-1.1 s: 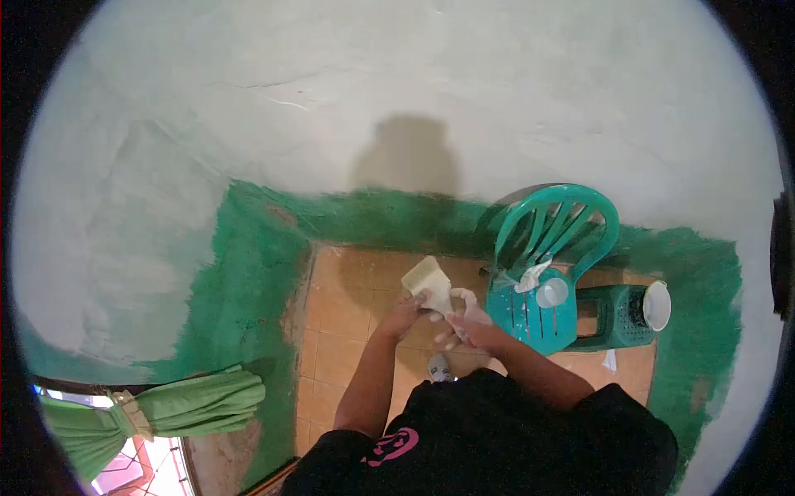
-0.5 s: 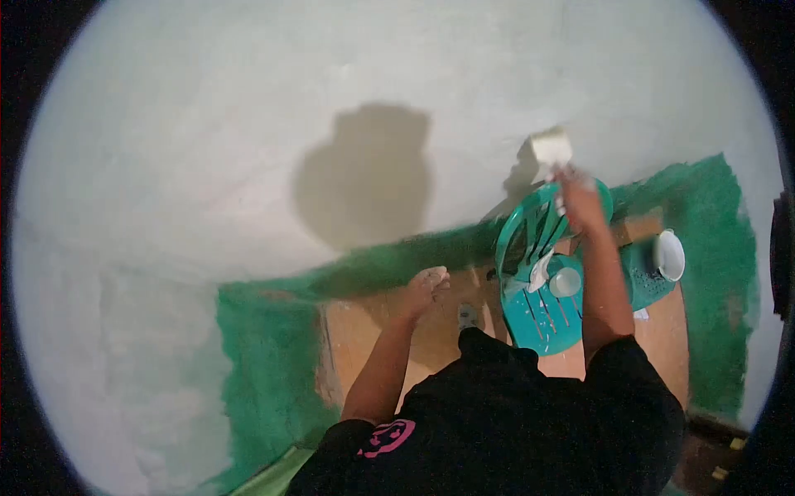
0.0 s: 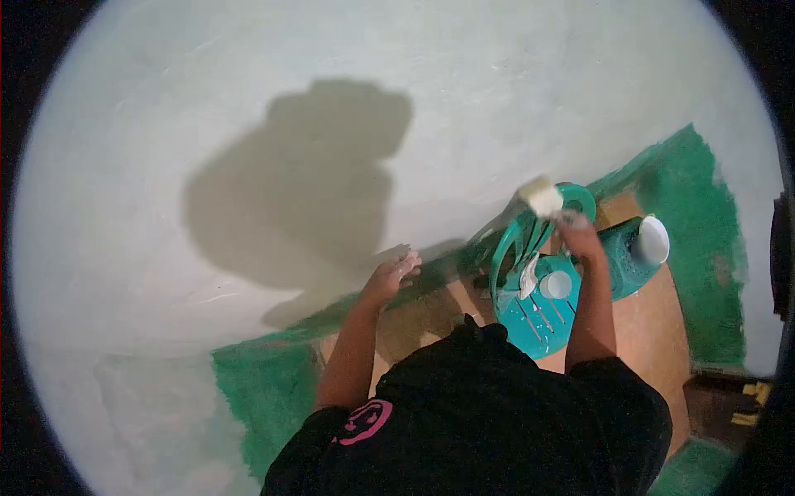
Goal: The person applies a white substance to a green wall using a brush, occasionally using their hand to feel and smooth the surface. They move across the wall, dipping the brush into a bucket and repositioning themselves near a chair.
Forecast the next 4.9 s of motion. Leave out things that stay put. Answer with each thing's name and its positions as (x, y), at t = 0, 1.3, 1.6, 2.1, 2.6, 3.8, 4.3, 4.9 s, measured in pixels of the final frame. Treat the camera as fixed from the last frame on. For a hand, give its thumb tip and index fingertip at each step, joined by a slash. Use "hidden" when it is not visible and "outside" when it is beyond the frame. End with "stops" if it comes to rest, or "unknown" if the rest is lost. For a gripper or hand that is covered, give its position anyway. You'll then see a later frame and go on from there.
wide paintbrush with red handle: (548, 205) (253, 315) (196, 309) (323, 282) (335, 322) (198, 387) (303, 408) (401, 315)
left hand: (412, 259)/(415, 256) (240, 310)/(263, 309) (237, 311)/(259, 310) (300, 293)/(318, 291) (274, 326)/(289, 321) (178, 378)/(203, 359) (181, 448)/(147, 396) (135, 360)/(75, 308)
right hand: (553, 214)/(555, 226) (253, 327)/(256, 323) (200, 330)/(213, 345) (326, 291)/(326, 294) (330, 327)/(334, 337) (222, 414)/(222, 419) (348, 446)/(373, 466) (431, 363)/(458, 394)

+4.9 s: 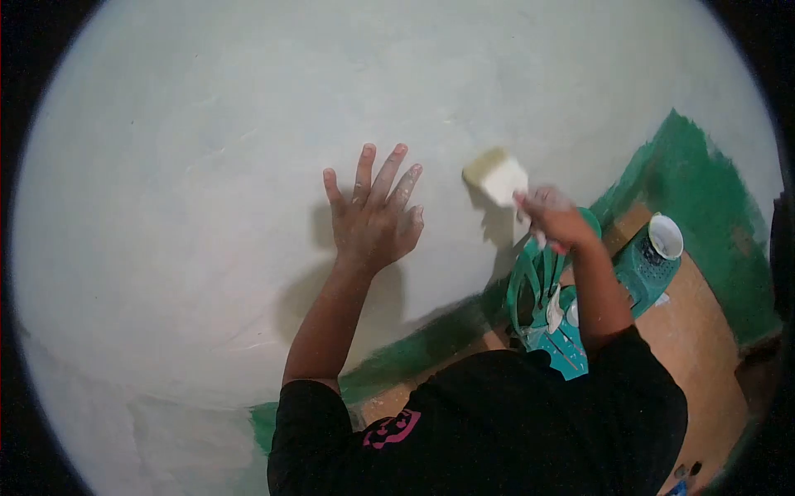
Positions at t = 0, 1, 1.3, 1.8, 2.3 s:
wide paintbrush with red handle: (508, 187) (542, 110) (524, 63) (521, 181) (458, 78)
left hand: (415, 210)/(415, 176) (482, 190)/(487, 172) (471, 187)/(476, 175) (470, 193)/(475, 183) (425, 185)/(442, 165)
right hand: (516, 195)/(526, 220) (578, 146)/(554, 112) (575, 84)/(566, 83) (544, 203)/(533, 183) (479, 108)/(464, 75)

